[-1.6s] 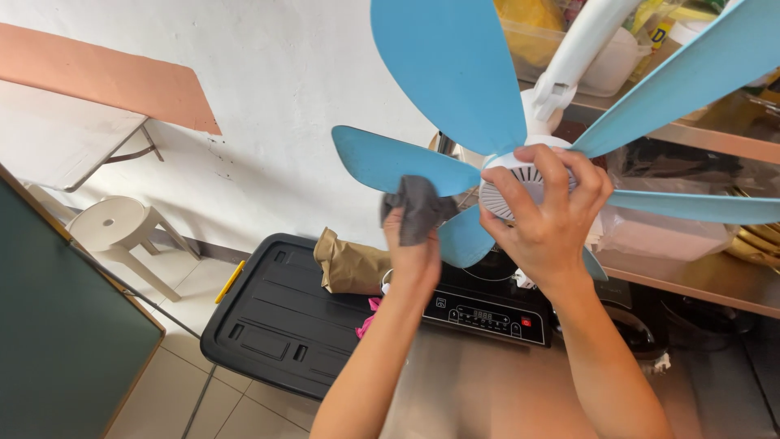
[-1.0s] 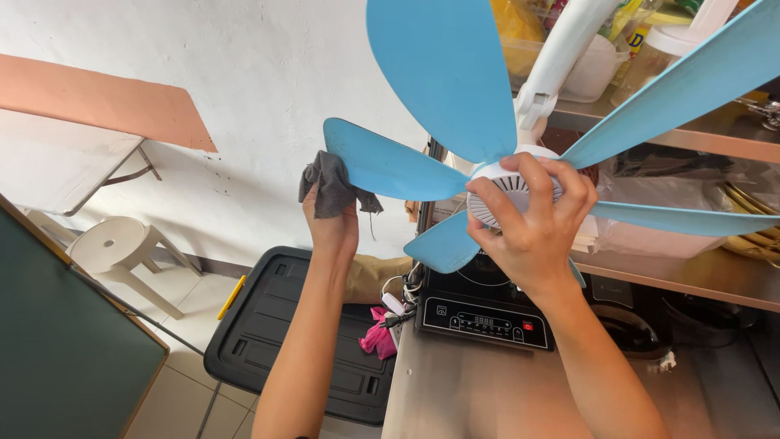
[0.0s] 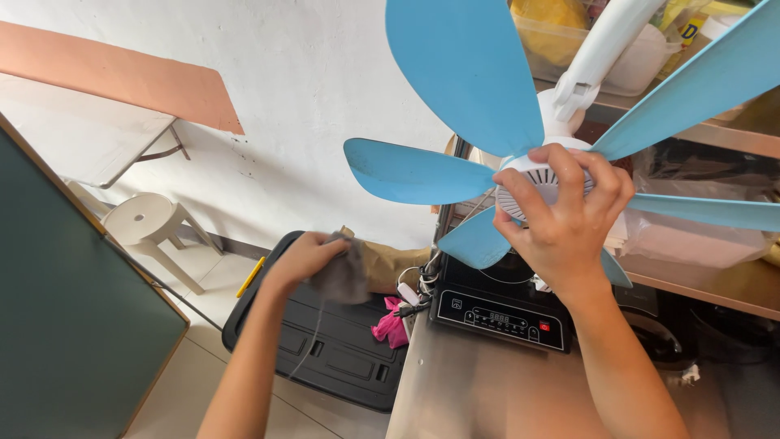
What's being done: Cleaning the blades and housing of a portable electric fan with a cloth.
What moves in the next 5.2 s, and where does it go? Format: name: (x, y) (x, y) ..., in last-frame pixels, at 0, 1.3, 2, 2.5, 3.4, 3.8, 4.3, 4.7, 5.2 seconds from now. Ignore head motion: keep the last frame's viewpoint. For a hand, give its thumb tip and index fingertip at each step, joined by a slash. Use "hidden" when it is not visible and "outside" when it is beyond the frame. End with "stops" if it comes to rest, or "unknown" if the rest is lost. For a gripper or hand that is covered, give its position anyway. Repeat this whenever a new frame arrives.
gray cleaning cloth: (342, 271) (455, 181) (338, 151) (393, 132) (359, 196) (345, 230) (326, 203) (435, 196) (454, 183)
left hand: (345, 244)/(342, 256) (447, 172)/(447, 161) (335, 139)/(339, 131) (399, 156)/(411, 122) (346, 194)/(366, 175) (326, 214)/(336, 213) (309, 215)/(309, 191) (465, 226)/(461, 206) (436, 202)/(445, 171)

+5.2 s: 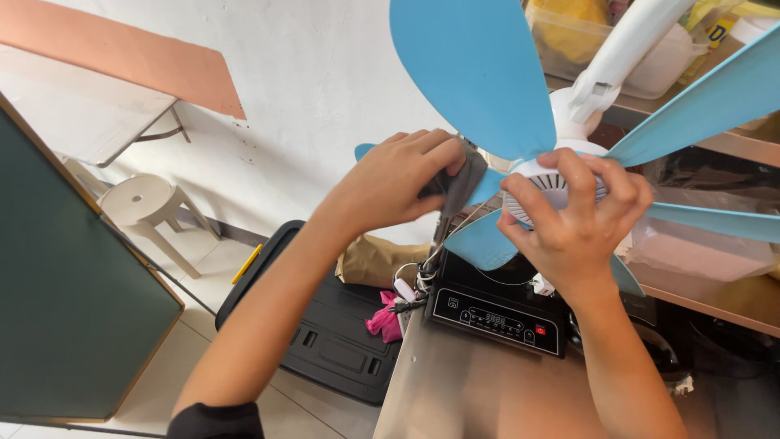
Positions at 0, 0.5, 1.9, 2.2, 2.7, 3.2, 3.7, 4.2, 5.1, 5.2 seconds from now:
gray cleaning cloth: (459, 180) (438, 188) (476, 224) (402, 248) (486, 224) (413, 275) (406, 278) (479, 251) (414, 224) (398, 223)
white electric fan with blue blades: (555, 189) (553, 192) (562, 192) (559, 193) (561, 191) (562, 194) (565, 189) (571, 191) (578, 199) (580, 196)
left hand: (440, 200)/(451, 168) (427, 192)/(448, 155) (463, 224)/(465, 204) (406, 264)/(408, 247) (475, 220)/(487, 194) (408, 275)/(405, 280) (395, 282)/(408, 277) (467, 232)/(471, 235) (407, 204)/(412, 194) (388, 204)/(392, 194)
right hand: (517, 210)/(513, 195) (514, 210)/(512, 195) (516, 199)/(521, 189) (512, 203)/(517, 190) (515, 200)/(522, 185) (516, 202)/(524, 185) (512, 194)/(524, 181) (501, 184)/(560, 169) (519, 184)/(578, 179) (518, 184)/(579, 177)

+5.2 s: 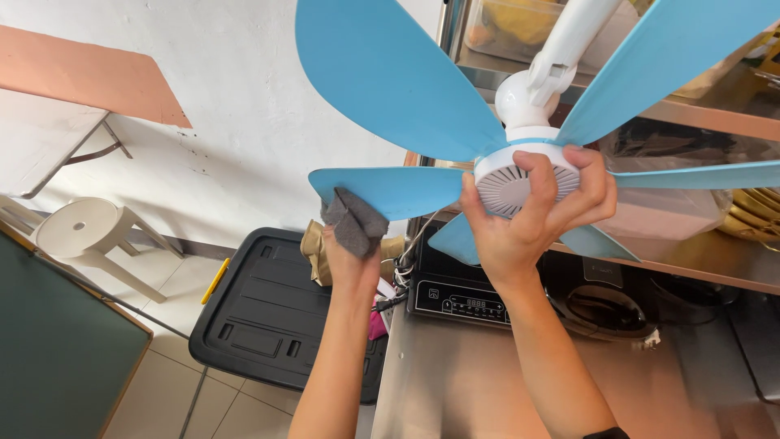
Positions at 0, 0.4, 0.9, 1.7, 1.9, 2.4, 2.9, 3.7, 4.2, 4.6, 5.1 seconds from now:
gray cleaning cloth: (355, 221) (340, 222) (323, 226) (444, 226) (437, 216) (312, 196) (251, 211) (365, 236) (347, 260) (395, 263) (336, 211)
white electric fan with blue blades: (526, 178) (529, 184) (526, 184) (524, 179) (525, 179) (518, 182) (522, 181) (513, 186) stops
left hand: (342, 203)/(345, 192) (329, 203)/(332, 189) (334, 214)/(337, 229) (456, 205)/(455, 191) (433, 192)/(439, 181) (307, 187)/(312, 176) (259, 206)/(264, 199) (350, 247)/(354, 232) (347, 257)/(341, 247) (365, 257)/(392, 233) (338, 183)/(347, 175)
right hand: (467, 171)/(523, 160) (470, 177)/(523, 163) (465, 178)/(524, 167) (465, 192)/(516, 154) (476, 190)/(520, 157) (475, 193)/(515, 164) (479, 197)/(505, 170) (480, 207)/(486, 176) (480, 204)/(487, 175) (471, 202)/(506, 165) (481, 203)/(512, 167)

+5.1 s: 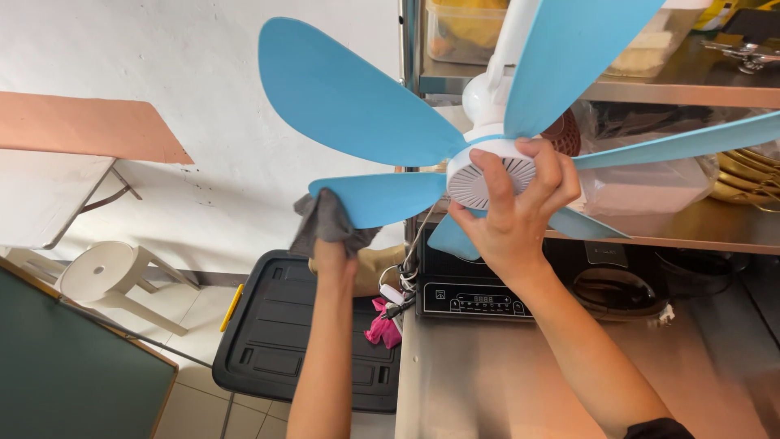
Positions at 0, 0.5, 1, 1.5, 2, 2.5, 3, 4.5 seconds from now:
gray cleaning cloth: (329, 222) (327, 257) (432, 233) (407, 295) (408, 310) (380, 353) (439, 374) (462, 305)
left hand: (327, 194)/(335, 187) (310, 243)/(323, 230) (454, 211)/(451, 187) (420, 281)/(424, 280) (411, 297)/(415, 304) (397, 346)/(399, 332) (443, 368)/(421, 344) (425, 230)/(426, 223)
right hand: (460, 196)/(478, 157) (455, 191)/(476, 155) (442, 194)/(474, 158) (441, 195)/(478, 160) (452, 200)/(483, 160) (453, 308)/(462, 288) (449, 392)/(457, 364) (465, 311)/(472, 292)

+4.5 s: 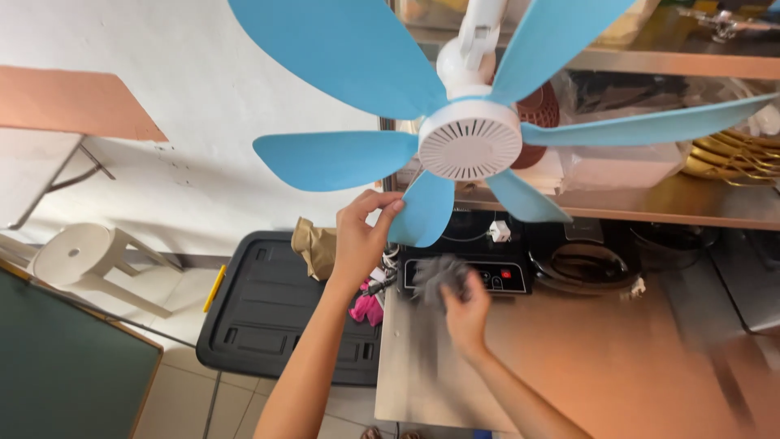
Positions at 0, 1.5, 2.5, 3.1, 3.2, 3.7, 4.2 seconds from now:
gray cleaning cloth: (440, 278) (502, 263) (428, 281) (417, 285) (422, 286) (457, 270) (421, 269)
white electric fan with blue blades: (469, 140) (471, 134) (455, 141) (451, 138) (452, 138) (455, 141) (464, 144)
left hand: (400, 202)/(400, 196) (416, 209)/(415, 203) (409, 209)/(413, 208) (405, 209)/(409, 214) (406, 211)/(408, 215) (390, 215)/(413, 212) (407, 216)/(420, 221)
right hand: (443, 284)/(450, 266) (498, 265)/(515, 248) (437, 281)/(422, 263) (412, 240)/(393, 256) (410, 240)/(402, 260) (461, 282)/(455, 260) (431, 281)/(417, 263)

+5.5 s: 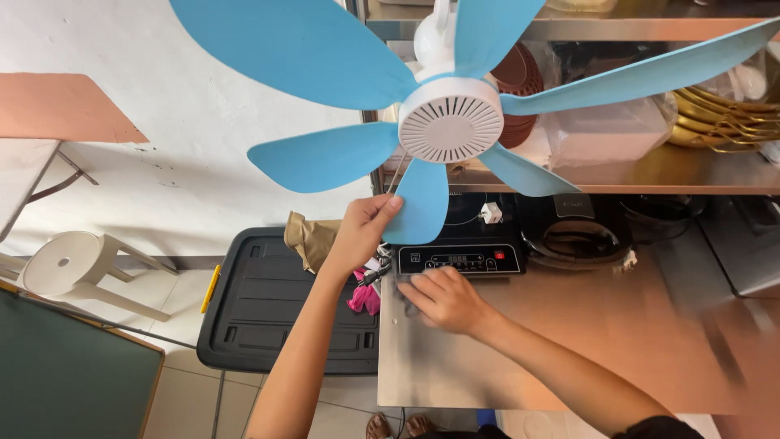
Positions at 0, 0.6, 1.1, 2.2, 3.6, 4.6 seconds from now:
gray cleaning cloth: (412, 299) (597, 210) (497, 210) (457, 207) (434, 267) (454, 186)
left hand: (398, 199)/(397, 217) (459, 245)/(468, 228) (441, 160)/(455, 156) (415, 141)/(436, 136) (410, 142)/(427, 129) (425, 188)/(447, 187)
right hand: (423, 300)/(405, 279) (584, 221)/(605, 195) (502, 223)/(504, 187) (466, 222)/(452, 200) (429, 271)/(429, 261) (466, 193)/(445, 176)

